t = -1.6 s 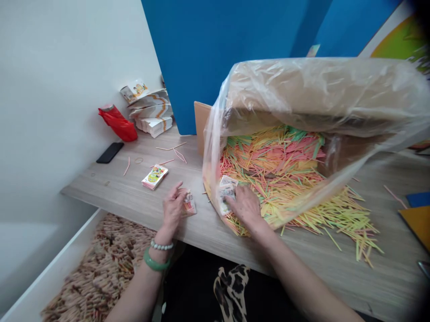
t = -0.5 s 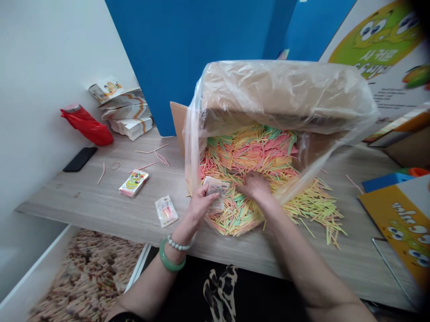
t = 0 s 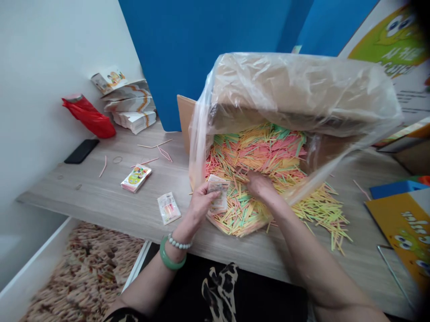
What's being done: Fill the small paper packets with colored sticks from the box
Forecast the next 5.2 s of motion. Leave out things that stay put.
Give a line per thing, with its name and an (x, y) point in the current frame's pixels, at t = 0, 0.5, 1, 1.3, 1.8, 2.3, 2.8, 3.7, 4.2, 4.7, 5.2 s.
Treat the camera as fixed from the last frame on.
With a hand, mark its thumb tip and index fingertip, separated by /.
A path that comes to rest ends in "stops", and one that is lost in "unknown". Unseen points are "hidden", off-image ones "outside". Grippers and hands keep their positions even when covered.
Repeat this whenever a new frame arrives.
small printed packet: (218, 195) (218, 196) (246, 187) (250, 188) (248, 192) (230, 184) (230, 183) (231, 193) (235, 195) (238, 197) (237, 193)
small bunch of colored sticks: (245, 176) (243, 182) (240, 188) (242, 190) (246, 191) (240, 186) (242, 185) (242, 186) (231, 190) (233, 188) (234, 185)
left hand: (222, 193)/(220, 190) (224, 188)/(221, 184) (243, 189)/(244, 193) (246, 189)/(246, 189) (249, 193)/(249, 197) (235, 186)/(232, 180) (236, 188)/(232, 180) (237, 189)/(230, 195) (237, 192)/(227, 199) (246, 194)/(235, 199) (245, 189)/(239, 201)

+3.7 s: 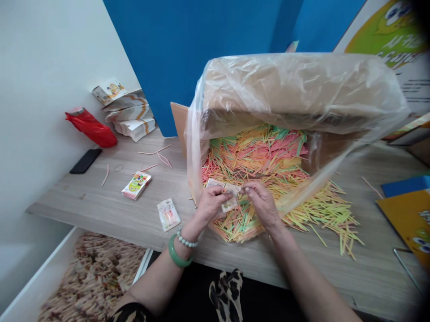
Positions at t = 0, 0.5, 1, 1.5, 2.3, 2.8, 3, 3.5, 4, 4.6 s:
small printed packet: (229, 198) (233, 199) (235, 203) (234, 198) (228, 203) (187, 226) (177, 231) (173, 213) (165, 213) (165, 213)
small printed packet: hidden hidden hidden hidden hidden hidden hidden (215, 198) (217, 206) (225, 212)
small bunch of colored sticks: (241, 191) (229, 195) (231, 193) (231, 191) hidden hidden hidden hidden hidden hidden
left hand: (234, 194)/(228, 200) (235, 197)/(225, 204) (243, 199)/(234, 205) (241, 195)/(237, 206) (231, 201)/(234, 201) (191, 218)/(193, 217) (176, 217)/(180, 219) (172, 202)/(174, 206) (198, 208)/(197, 201) (228, 203)/(224, 206)
right hand: (244, 190)/(241, 191) (264, 169)/(262, 173) (249, 176)/(246, 180) (235, 181)/(231, 188) (232, 204)/(235, 208) (188, 228)/(191, 232) (190, 227)/(190, 233) (221, 198)/(222, 198) (228, 202)/(226, 204) (282, 193)/(277, 194)

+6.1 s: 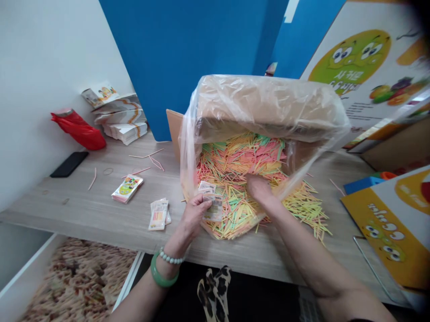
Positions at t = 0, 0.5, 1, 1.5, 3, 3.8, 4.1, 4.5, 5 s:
small printed packet: (213, 207) (222, 197) (242, 194) (246, 193) (227, 192) (229, 194) (233, 192) (241, 194) (239, 193)
small bunch of colored sticks: hidden (229, 183) hidden hidden (232, 184) (225, 190) (226, 191) (235, 192) (234, 192)
left hand: (213, 202)/(212, 204) (220, 194)/(222, 194) (236, 192)/(242, 195) (238, 191)/(240, 195) (229, 191)/(225, 192) (227, 194)/(225, 199) (230, 194)/(226, 200) (238, 197)/(233, 202) (235, 196)/(231, 202)
right hand: (248, 183)/(245, 181) (222, 188)/(222, 187) (226, 188)/(226, 190) (231, 186)/(229, 187) (230, 187)/(229, 188) (246, 177)/(246, 181) (257, 167)/(256, 170) (256, 168)/(255, 171) (251, 170)/(252, 174)

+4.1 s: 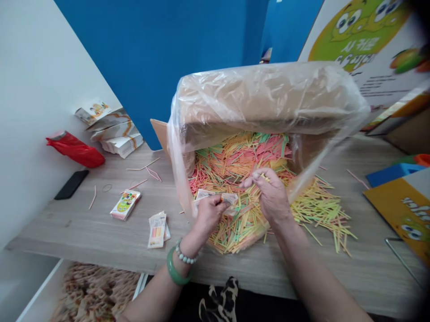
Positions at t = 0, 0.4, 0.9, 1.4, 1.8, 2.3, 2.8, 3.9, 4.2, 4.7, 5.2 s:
small printed packet: (230, 204) (238, 206) (237, 205) (236, 205) (230, 196) (220, 222) hidden (157, 223) (149, 223) (142, 228) (142, 228)
small printed packet: hidden hidden hidden hidden hidden hidden hidden hidden (205, 209) (217, 203) (231, 211)
small bunch of colored sticks: (225, 200) (235, 201) (233, 201) (234, 196) (230, 189) hidden hidden hidden hidden hidden hidden
left hand: (229, 203)/(225, 210) (238, 206)/(234, 213) (236, 205)/(231, 212) (238, 204)/(231, 211) (229, 191)/(235, 196) (224, 210)/(227, 210) unknown
right hand: (254, 173)/(255, 176) (252, 175)/(252, 179) (247, 179)/(249, 182) (237, 183)/(236, 189) (235, 187)/(230, 180) (223, 215)/(227, 220) (193, 246)/(191, 245) (199, 222)/(198, 219) (208, 212)/(213, 206) (228, 203)/(218, 203) (232, 198)/(239, 187)

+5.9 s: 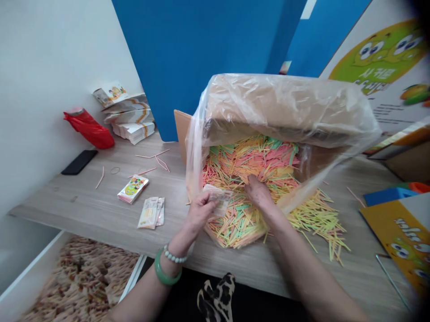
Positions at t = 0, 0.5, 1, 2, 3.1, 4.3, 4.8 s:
small printed packet: (220, 202) (234, 191) (236, 181) (230, 197) (234, 199) (228, 198) (217, 218)
small bunch of colored sticks: (247, 181) (251, 183) (245, 189) (228, 192) (231, 195) (230, 193) hidden
left hand: (220, 202)/(220, 203) (237, 191)/(236, 185) (238, 182)/(234, 178) (234, 194)/(225, 201) (240, 202)/(230, 208) (229, 191)/(233, 193) (219, 211)/(224, 217)
right hand: (247, 187)/(244, 185) (245, 187)/(242, 188) (237, 191)/(234, 190) (250, 183)/(250, 183) (252, 174)/(252, 177) (234, 198)/(231, 192) (217, 218)/(220, 224)

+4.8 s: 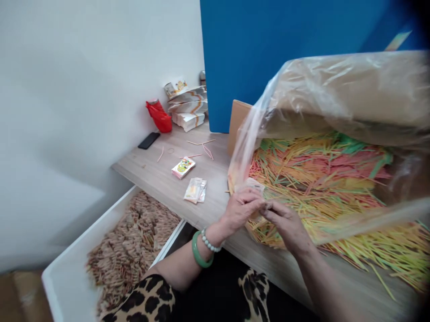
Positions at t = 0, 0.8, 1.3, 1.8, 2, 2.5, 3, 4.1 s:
small printed packet: (259, 208) (203, 192) stops
small printed packet: hidden (250, 196) (281, 196) (281, 200) (282, 198) (277, 202) (276, 214) (269, 202)
small bunch of colored sticks: hidden hidden hidden hidden hidden hidden (361, 184) (314, 184)
left hand: (266, 201)/(270, 208) (206, 179)/(201, 172) (287, 200)/(282, 186) (275, 188)/(271, 192) (254, 186)/(259, 178) (291, 197)/(284, 198) (289, 210)/(277, 216) (275, 200)/(272, 204)
right hand: (260, 208)/(262, 215) (261, 196)/(259, 195) (288, 199)/(277, 192) (285, 198)/(282, 203) (287, 198)/(285, 205) (283, 201)/(278, 206) (361, 197)/(344, 195) (314, 174)/(313, 178)

